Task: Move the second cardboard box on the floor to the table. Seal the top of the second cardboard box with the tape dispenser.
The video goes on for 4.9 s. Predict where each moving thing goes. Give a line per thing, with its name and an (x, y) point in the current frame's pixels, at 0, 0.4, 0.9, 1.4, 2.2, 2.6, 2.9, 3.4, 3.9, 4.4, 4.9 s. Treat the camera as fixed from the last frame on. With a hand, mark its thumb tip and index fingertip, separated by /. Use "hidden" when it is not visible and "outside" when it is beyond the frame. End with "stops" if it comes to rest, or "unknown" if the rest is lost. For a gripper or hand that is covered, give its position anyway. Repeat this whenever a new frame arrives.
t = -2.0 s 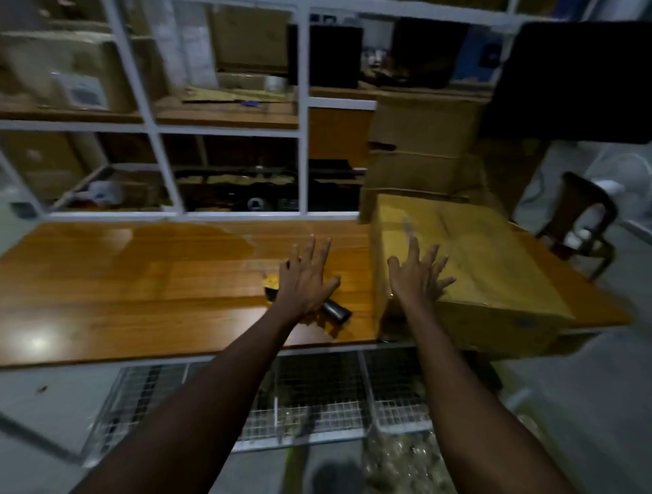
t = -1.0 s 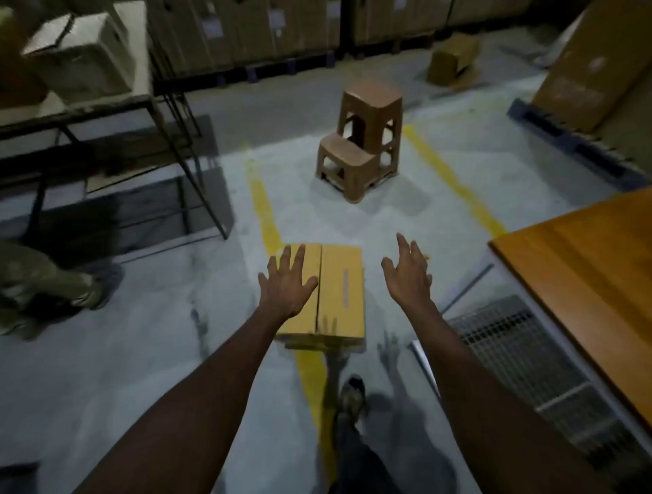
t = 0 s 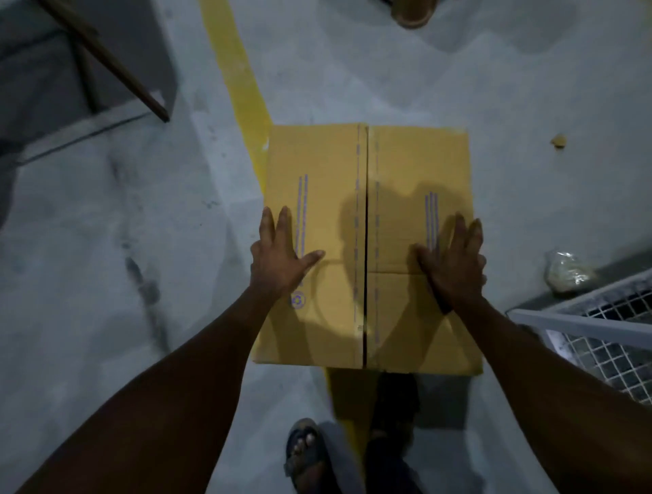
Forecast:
yellow-brown cardboard box with blue print: (367, 247) (369, 223) hidden hidden hidden hidden hidden hidden hidden hidden hidden
left hand: (325, 251)/(284, 209) (307, 227)/(274, 167) unknown
right hand: (418, 242)/(461, 217) (452, 220)/(497, 179) unknown

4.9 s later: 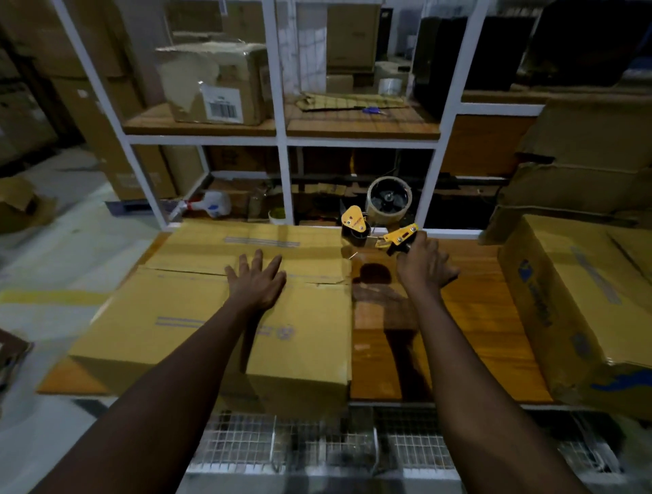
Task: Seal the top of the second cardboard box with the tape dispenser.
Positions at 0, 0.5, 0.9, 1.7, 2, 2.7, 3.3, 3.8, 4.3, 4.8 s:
yellow-brown cardboard box with blue print: (232, 311) (246, 310) (264, 310) (271, 307) stops
yellow and black tape dispenser: (385, 221) (247, 203) (193, 205) (179, 188) (181, 196) (193, 244) (208, 250) (212, 252) (209, 253) (207, 254)
left hand: (284, 272)/(278, 252) (173, 271)/(177, 250) (169, 281)/(165, 263) (144, 240)/(152, 250) (145, 256)/(139, 252) (129, 270)/(121, 278) (141, 273)/(142, 284) (159, 277)/(152, 291) (152, 284)/(163, 285) (155, 289)/(166, 267)
right hand: (403, 253)/(419, 240) (264, 234)/(280, 216) (213, 235)/(227, 216) (201, 219)/(213, 201) (204, 225)/(213, 208) (218, 261)/(216, 239) (226, 267)/(226, 243) (228, 269)/(228, 244) (224, 269)/(226, 245) (222, 269)/(225, 247)

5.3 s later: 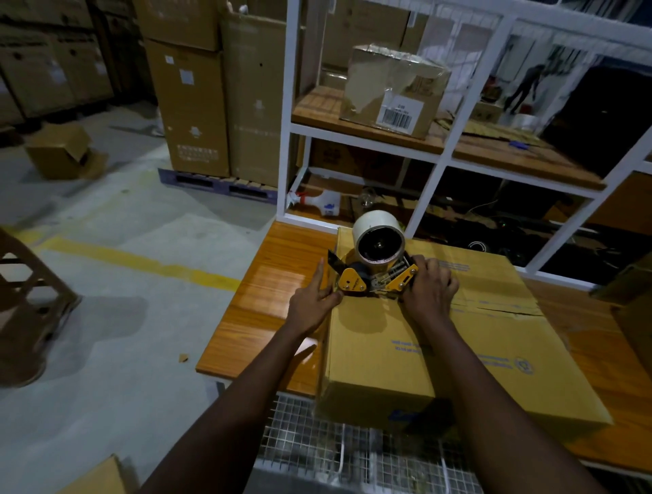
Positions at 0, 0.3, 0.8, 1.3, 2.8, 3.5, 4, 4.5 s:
yellow-brown cardboard box with blue print: (448, 332) (448, 332) (446, 331) (441, 331) (445, 335) (431, 333) (427, 330) (420, 320)
yellow and black tape dispenser: (378, 262) (377, 264) (414, 270) (421, 277) (537, 297) (536, 297) (525, 295) (532, 304)
left hand: (341, 290)/(318, 257) (343, 290)/(342, 272) (339, 292)/(339, 262) (335, 290)/(344, 267) (378, 297)/(358, 270) (553, 351)/(487, 303) (560, 347)/(481, 300) (522, 340)/(470, 292)
right hand: (407, 282)/(412, 260) (407, 283)/(413, 263) (440, 290)/(447, 269) (454, 295)/(461, 272) (568, 324)/(575, 306) (566, 327)/(574, 307) (557, 327)/(564, 306) (562, 343)/(571, 318)

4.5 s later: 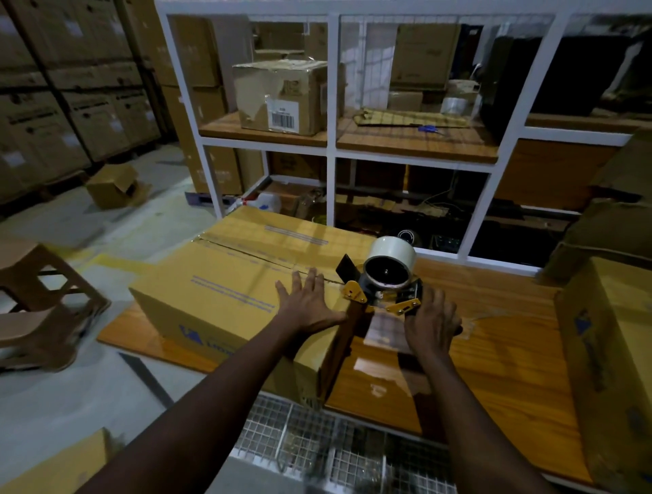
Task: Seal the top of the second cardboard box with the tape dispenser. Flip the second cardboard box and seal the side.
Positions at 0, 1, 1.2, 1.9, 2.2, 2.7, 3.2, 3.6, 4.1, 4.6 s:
yellow and black tape dispenser: (385, 281) (416, 305) (404, 306) (383, 297) (383, 295) (388, 308) (398, 323) (398, 274) (302, 232) (248, 223)
left hand: (349, 313)/(321, 271) (351, 308)/(344, 272) (352, 309)/(347, 273) (354, 315)/(350, 275) (352, 314)/(346, 276) (352, 302)/(345, 270) (344, 298)/(347, 271) (329, 292)/(326, 266) (233, 263)/(234, 243) (184, 255)/(196, 235)
right hand: (413, 319)/(424, 294) (444, 343)/(450, 319) (435, 339)/(441, 317) (420, 328)/(427, 308) (408, 327)/(420, 311) (375, 339)/(397, 341) (415, 362)/(425, 350) (414, 308)/(429, 299) (325, 265)/(333, 253) (265, 251)/(274, 238)

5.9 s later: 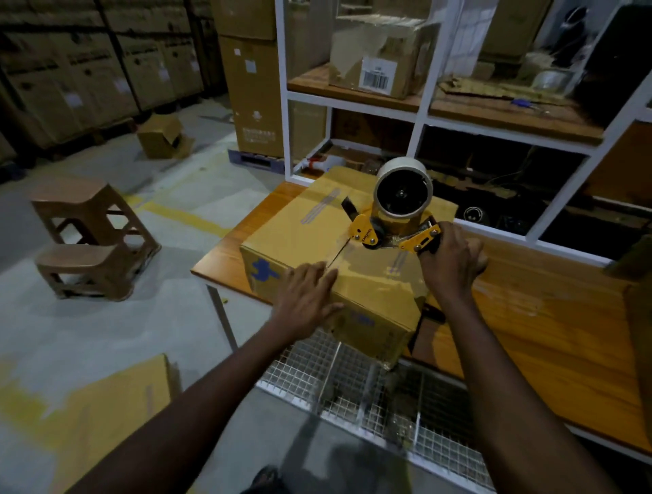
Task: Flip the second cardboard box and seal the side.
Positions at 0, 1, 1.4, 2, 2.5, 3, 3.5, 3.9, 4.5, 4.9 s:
yellow-brown cardboard box with blue print: (348, 260) (369, 249) stops
yellow and black tape dispenser: (397, 214) (344, 199) (347, 191) (348, 190) (335, 200) (371, 210) (371, 231) (366, 246) (367, 253) (365, 253)
left hand: (343, 300)/(330, 275) (275, 240)/(275, 223) (274, 208)/(286, 203) (289, 212)/(295, 213) (283, 227)/(276, 214) (258, 245)/(254, 242) (260, 264)/(257, 263) (265, 278)/(271, 273) (284, 288)/(273, 269) (295, 289)/(281, 257)
right hand: (425, 243)/(435, 232) (367, 233)/(376, 218) (367, 228)/(378, 214) (362, 226)/(374, 213) (350, 235)/(360, 222) (382, 245)/(398, 229) (392, 262)/(402, 247) (398, 278)/(403, 254) (398, 285)/(406, 262) (398, 283)/(404, 260)

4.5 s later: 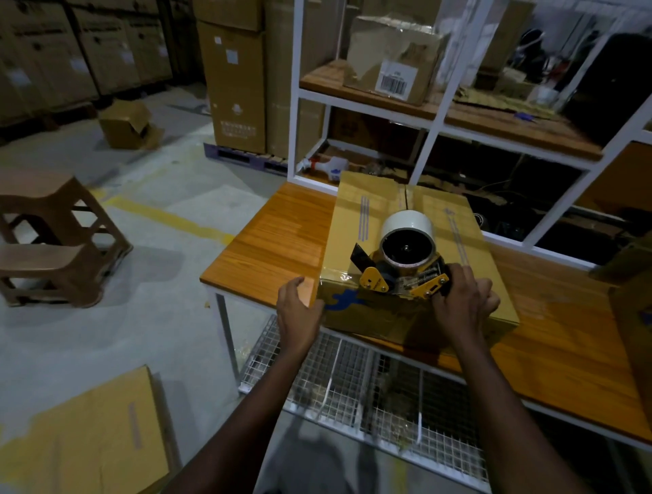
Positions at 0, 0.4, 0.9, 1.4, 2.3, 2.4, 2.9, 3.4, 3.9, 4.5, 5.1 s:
yellow-brown cardboard box with blue print: (410, 260) (410, 260) (411, 262) (415, 262) (422, 265) (423, 267) (410, 258) (393, 252) (400, 253) (416, 256) (417, 255)
yellow and black tape dispenser: (404, 262) (402, 262) (434, 274) (429, 272) (468, 276) (469, 276) (485, 283) (470, 282) (507, 299) (531, 317) (497, 313)
left hand: (319, 299)/(304, 278) (330, 300)/(314, 266) (325, 295)/(331, 266) (327, 303)/(343, 270) (404, 301)/(407, 272) (401, 296)/(404, 274) (369, 287)/(376, 267) (391, 300)/(399, 276) (417, 315)/(422, 285) (425, 311)/(432, 286) (431, 304)/(432, 283)
right hand: (438, 295)/(446, 271) (438, 292)/(445, 269) (469, 309)/(474, 283) (468, 307)/(477, 280) (513, 312)/(514, 282) (512, 311)/(514, 279) (527, 324)/(532, 292) (509, 322)/(517, 295) (542, 343)/(552, 317) (570, 361)/(575, 337) (545, 347)/(543, 327)

